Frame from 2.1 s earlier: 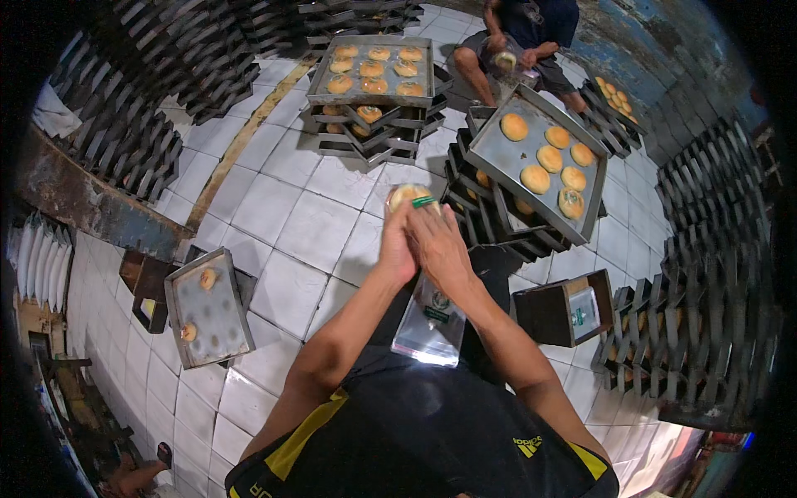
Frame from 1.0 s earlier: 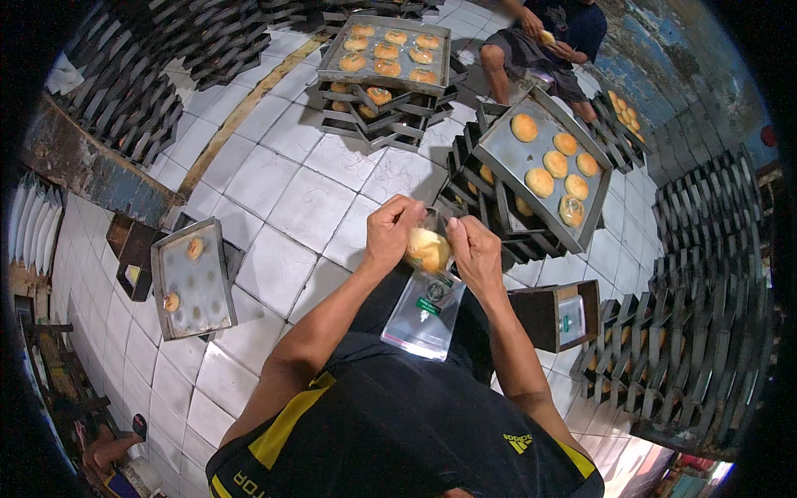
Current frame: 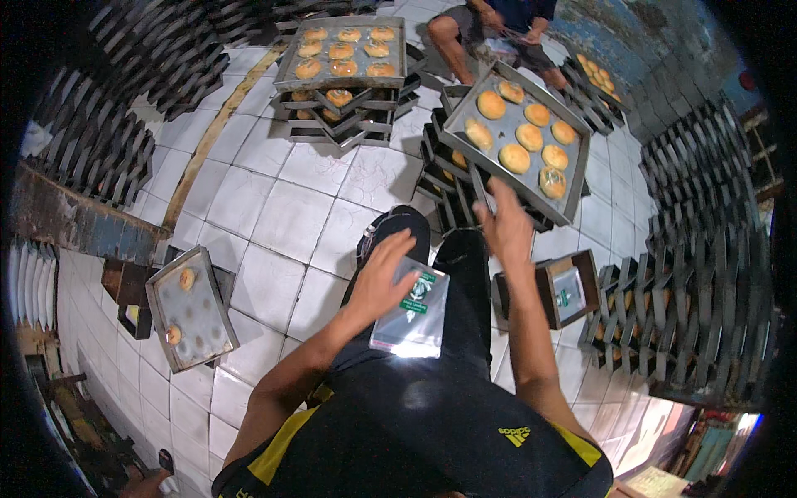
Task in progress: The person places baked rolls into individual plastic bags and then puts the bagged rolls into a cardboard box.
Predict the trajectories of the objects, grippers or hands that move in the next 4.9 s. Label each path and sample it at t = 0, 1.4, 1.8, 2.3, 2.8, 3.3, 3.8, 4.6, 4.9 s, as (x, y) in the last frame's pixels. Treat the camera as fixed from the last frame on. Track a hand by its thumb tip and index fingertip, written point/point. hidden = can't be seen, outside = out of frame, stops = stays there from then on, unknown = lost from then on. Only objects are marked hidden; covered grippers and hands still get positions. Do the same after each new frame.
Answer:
round golden roll: (514, 158) (503, 149) (437, 228) (386, 209) (391, 198) (404, 244) (409, 232) (494, 165) (515, 156)
clear plastic bag with green label: (413, 305) (372, 190) (403, 192) (383, 199) (392, 203) (404, 239) (411, 226) (494, 168) (515, 156)
left hand: (414, 274)/(412, 238) (367, 204)/(377, 207) (402, 191)/(421, 200) (377, 210)/(386, 195) (350, 182)/(388, 179) (374, 208)/(399, 211) (387, 197)/(394, 206) (420, 185)/(428, 173) (399, 291)/(406, 271)
right hand: (479, 207)/(493, 186) (512, 148)/(506, 139) (444, 252)/(444, 234) (403, 245)/(393, 211) (383, 309)/(394, 302) (425, 225)/(423, 223) (433, 215)/(436, 221) (514, 203)/(510, 204) (461, 280)/(472, 253)

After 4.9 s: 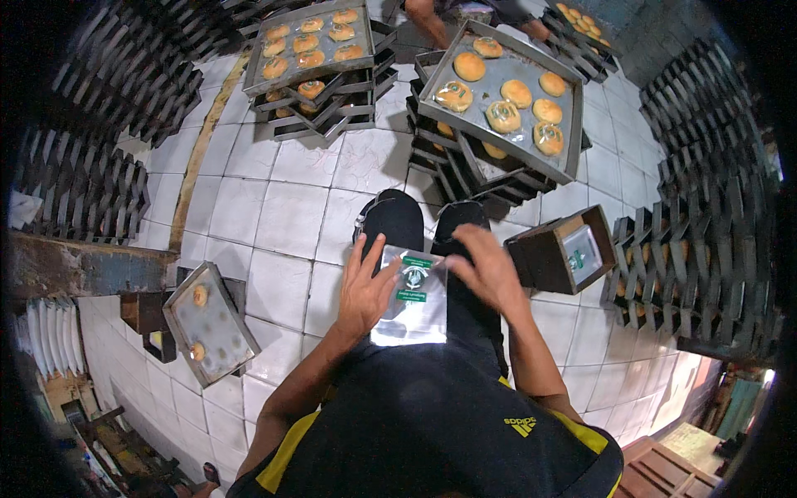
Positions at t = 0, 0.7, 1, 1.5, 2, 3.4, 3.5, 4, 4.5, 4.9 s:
round golden roll: (547, 111) (547, 111) (547, 111) (541, 102) (412, 221) (383, 237) (370, 245) (396, 223) (451, 166) (558, 112)
clear plastic bag with green label: (412, 293) (380, 217) (386, 213) (381, 208) (385, 178) (391, 235) (380, 240) (397, 211) (453, 167) (558, 112)
left hand: (396, 280)/(399, 258) (371, 239)/(378, 249) (378, 231)/(385, 239) (370, 219)/(382, 224) (372, 171)/(385, 177) (345, 216)/(383, 210) (329, 218)/(357, 208) (337, 190)/(348, 204) (369, 186)/(385, 186) (393, 278)/(400, 262)
right hand: (458, 259)/(465, 229) (524, 227)/(523, 209) (559, 108)/(563, 111) (538, 97)/(548, 99) (430, 246)/(428, 219) (397, 268)/(397, 240) (390, 267)/(380, 254) (411, 172)/(420, 195) (484, 192)/(470, 197) (447, 272)/(452, 241)

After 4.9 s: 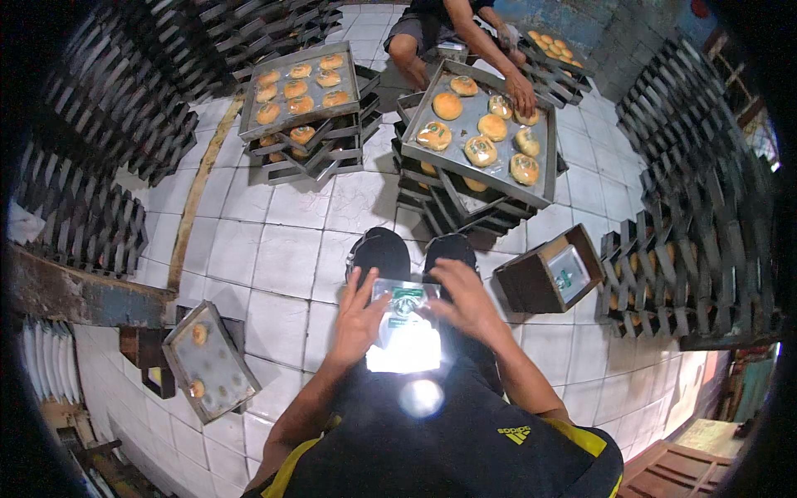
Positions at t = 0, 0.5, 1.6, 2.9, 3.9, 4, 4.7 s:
round golden roll: (492, 127) (492, 127) (441, 198) (347, 224) (391, 222) (384, 228) (349, 237)
clear plastic bag with green label: (405, 324) (375, 228) (349, 209) (352, 227) (395, 230) (388, 233) (353, 240)
left hand: (384, 309)/(389, 294) (372, 259)/(379, 262) (345, 222)/(353, 226) (309, 222)/(342, 205) (335, 257)/(369, 257) (339, 254)/(379, 252) (308, 236)/(342, 219)
right hand: (433, 299)/(436, 270) (503, 211)/(503, 203) (443, 214)/(447, 195) (368, 359)/(382, 352) (382, 274)/(404, 278) (376, 287)/(395, 290) (381, 362)/(398, 355)

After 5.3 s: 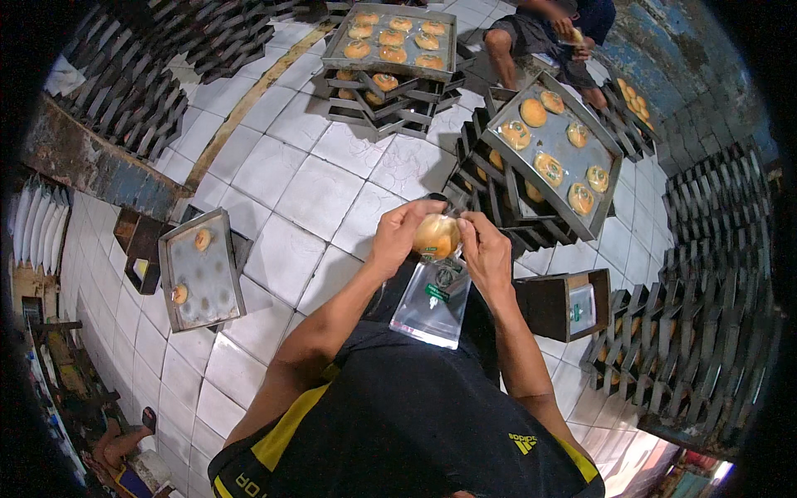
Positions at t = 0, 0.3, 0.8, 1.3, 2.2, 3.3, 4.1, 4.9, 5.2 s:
round golden roll: (436, 237) (435, 241) (457, 243) (566, 147) stops
round golden roll: (533, 112) (533, 112) (533, 112) (533, 112) (534, 117) (476, 226) (423, 217) (428, 198) (400, 208)
clear plastic bag with green label: (436, 235) (437, 232) (458, 244) (566, 147) stops
clear plastic bag with green label: hidden hidden hidden (435, 297) (463, 212) (456, 191) (409, 187) (428, 204) (404, 214)
left hand: (422, 204)/(438, 205) (407, 183)/(412, 195) (425, 225)/(424, 236) (421, 276)/(428, 260) (440, 226)/(448, 238) (451, 191)/(466, 203) (399, 203)/(424, 198) (387, 167)/(425, 171) (358, 178)/(411, 182)
right hand: (461, 223)/(462, 222) (472, 198)/(474, 212) (469, 254)/(472, 245) (507, 237)/(520, 216) (543, 113)/(547, 123) (471, 249)/(480, 227) (423, 250)/(418, 219) (407, 267)/(425, 265) (436, 266)/(435, 256)

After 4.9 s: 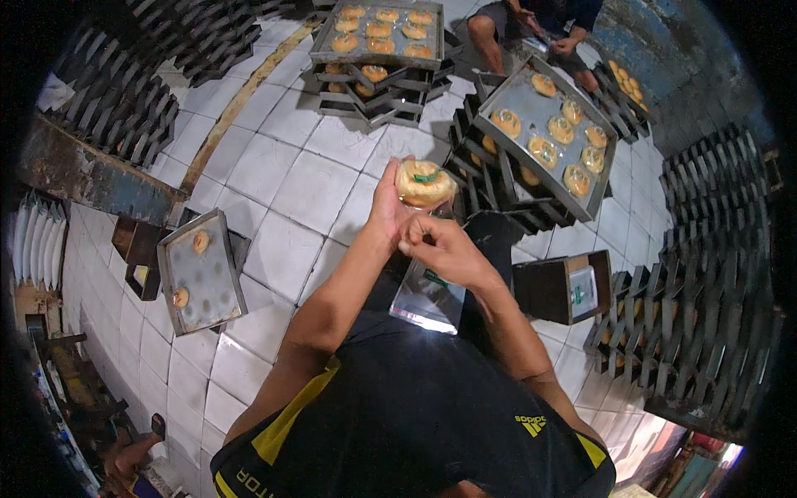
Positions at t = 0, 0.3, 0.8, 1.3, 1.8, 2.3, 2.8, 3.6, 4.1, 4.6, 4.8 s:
round golden roll: (425, 184) (397, 195) (410, 188) (415, 229) (434, 226) (446, 195) (430, 252) outside hidden hidden hidden
clear plastic bag with green label: (425, 189) (401, 201) (410, 196) (416, 229) (434, 212) (447, 196) (433, 254) outside hidden hidden hidden
left hand: (383, 154)/(422, 157) (354, 167)/(408, 168) (375, 175)/(420, 172) (390, 192)/(411, 192) (403, 168)/(412, 179) (404, 190)/(410, 192) (420, 235)/(433, 202) (423, 250)/(417, 239) (422, 266)/(414, 228) (414, 282)/(420, 273) (425, 290)/(431, 265)
right hand: (405, 254)/(423, 251) (434, 251)/(433, 241) (415, 258)/(420, 255) (437, 242)/(444, 225) (463, 184)/(471, 199) (467, 223)/(463, 236) (459, 245)/(451, 223) (442, 248)/(431, 224) (471, 268)/(470, 254) (460, 300)/(467, 265) (465, 293)/(465, 280)

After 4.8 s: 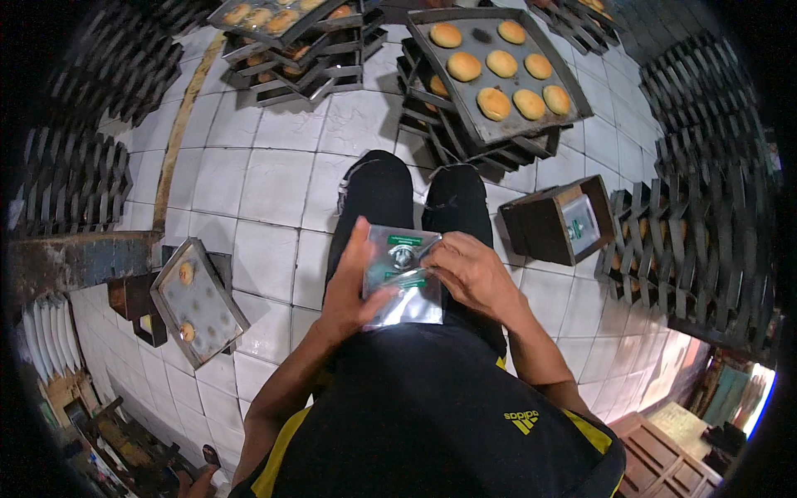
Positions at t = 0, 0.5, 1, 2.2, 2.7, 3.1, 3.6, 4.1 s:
round golden roll: (494, 103) (500, 109) (485, 103) (348, 151) (364, 208) (378, 218) (380, 195) (492, 113)
clear plastic bag with green label: (402, 271) (354, 163) (341, 141) (350, 153) (368, 210) (376, 205) (382, 196) (492, 113)
left hand: (391, 280)/(388, 251) (350, 189)/(365, 195) (339, 159)/(351, 161) (315, 148)/(362, 130) (312, 181)/(355, 171) (331, 169)/(353, 172) (342, 198)/(345, 218) (387, 245)/(390, 224)
right hand: (436, 272)/(431, 260) (500, 95)/(509, 100) (487, 111)/(491, 97) (367, 201)/(358, 185) (382, 226)/(383, 207) (394, 174)/(402, 178) (414, 209)/(405, 219) (463, 224)/(475, 197)

